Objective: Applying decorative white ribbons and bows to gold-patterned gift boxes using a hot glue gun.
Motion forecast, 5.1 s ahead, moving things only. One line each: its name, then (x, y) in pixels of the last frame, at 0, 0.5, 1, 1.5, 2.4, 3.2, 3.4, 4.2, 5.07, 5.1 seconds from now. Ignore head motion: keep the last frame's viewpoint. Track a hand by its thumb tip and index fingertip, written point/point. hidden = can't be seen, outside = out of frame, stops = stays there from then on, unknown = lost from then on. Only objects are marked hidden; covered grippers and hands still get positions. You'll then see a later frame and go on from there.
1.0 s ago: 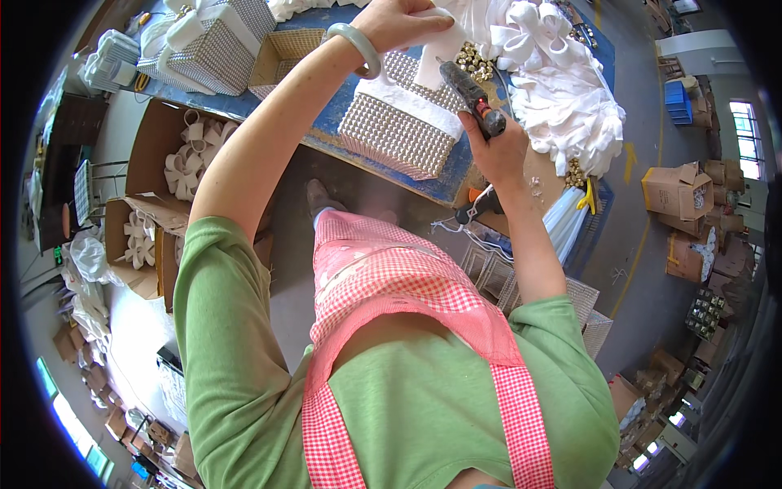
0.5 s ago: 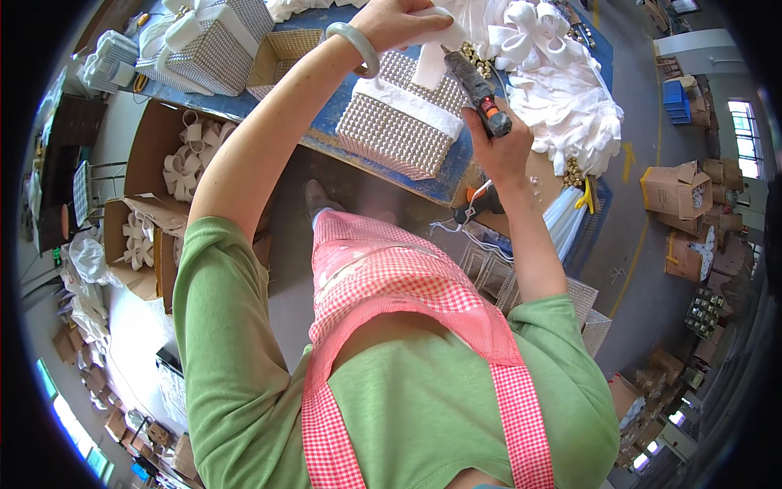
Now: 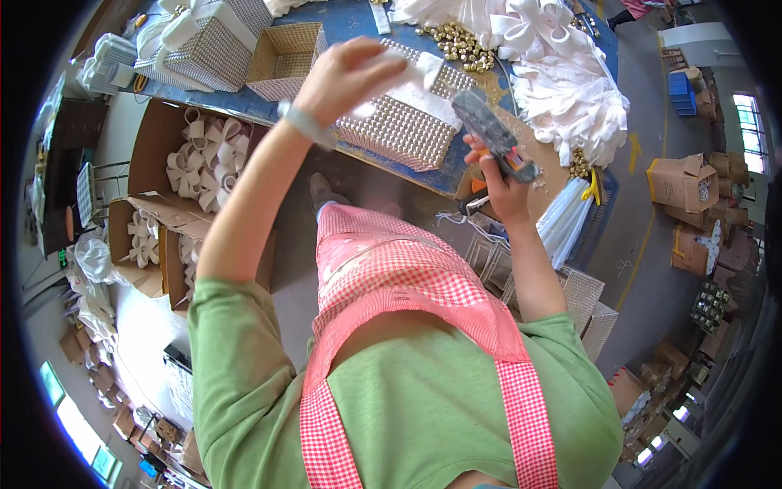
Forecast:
gold-patterned gift box: (403, 110) (403, 110) (403, 110) (403, 110) (403, 110) (401, 116) (391, 129) (405, 131) stops
gray hot glue gun: (491, 134) (502, 155) (497, 166) (512, 181) (486, 173) (516, 115) (499, 98) (517, 169) (423, 178) (423, 179)
white ribbon strip: (418, 70) (398, 123) (398, 116) (411, 105) (408, 101) (404, 114) (389, 127) (404, 133) (409, 119) (409, 119)
left hand: (409, 67)/(400, 61) (372, 177)/(367, 182) (375, 175)/(368, 177) (421, 95)/(421, 82) (384, 166)/(398, 137) (344, 75)/(347, 81) (362, 73)/(355, 76) (380, 184)/(402, 174) (383, 139)/(384, 147) (383, 140)/(385, 148)
right hand: (486, 153)/(483, 143) (502, 171)/(490, 166) (498, 178)/(485, 177) (507, 196)/(499, 190) (486, 189)/(473, 189) (512, 129)/(496, 123) (503, 106)/(485, 109) (523, 182)/(501, 180) (427, 199)/(437, 195) (425, 199)/(435, 195)

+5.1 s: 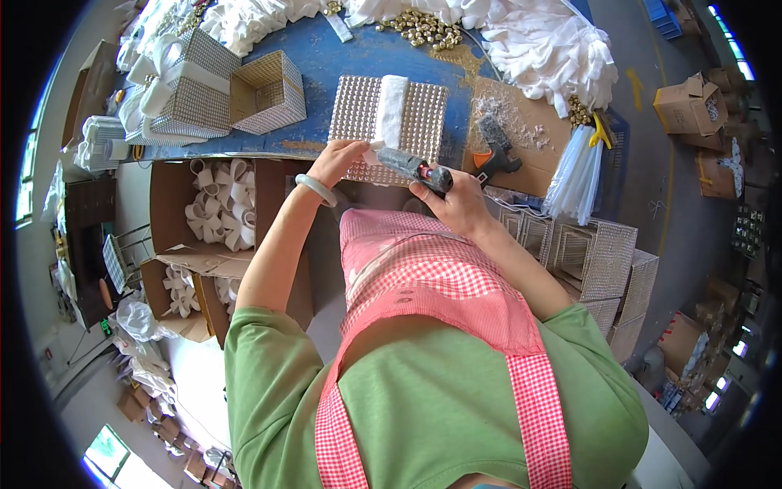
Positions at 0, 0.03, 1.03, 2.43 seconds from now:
gray hot glue gun: (413, 169) (413, 169) (420, 169) (464, 74)
white ribbon strip: (390, 116) (390, 116) (390, 119) (391, 48)
left hand: (370, 143)/(376, 150) (370, 143)/(376, 150) (370, 143)/(378, 148) (394, 9)/(393, 15)
right hand: (421, 187)/(432, 181) (419, 188)/(431, 182) (423, 189)/(434, 181) (466, 100)/(482, 95)

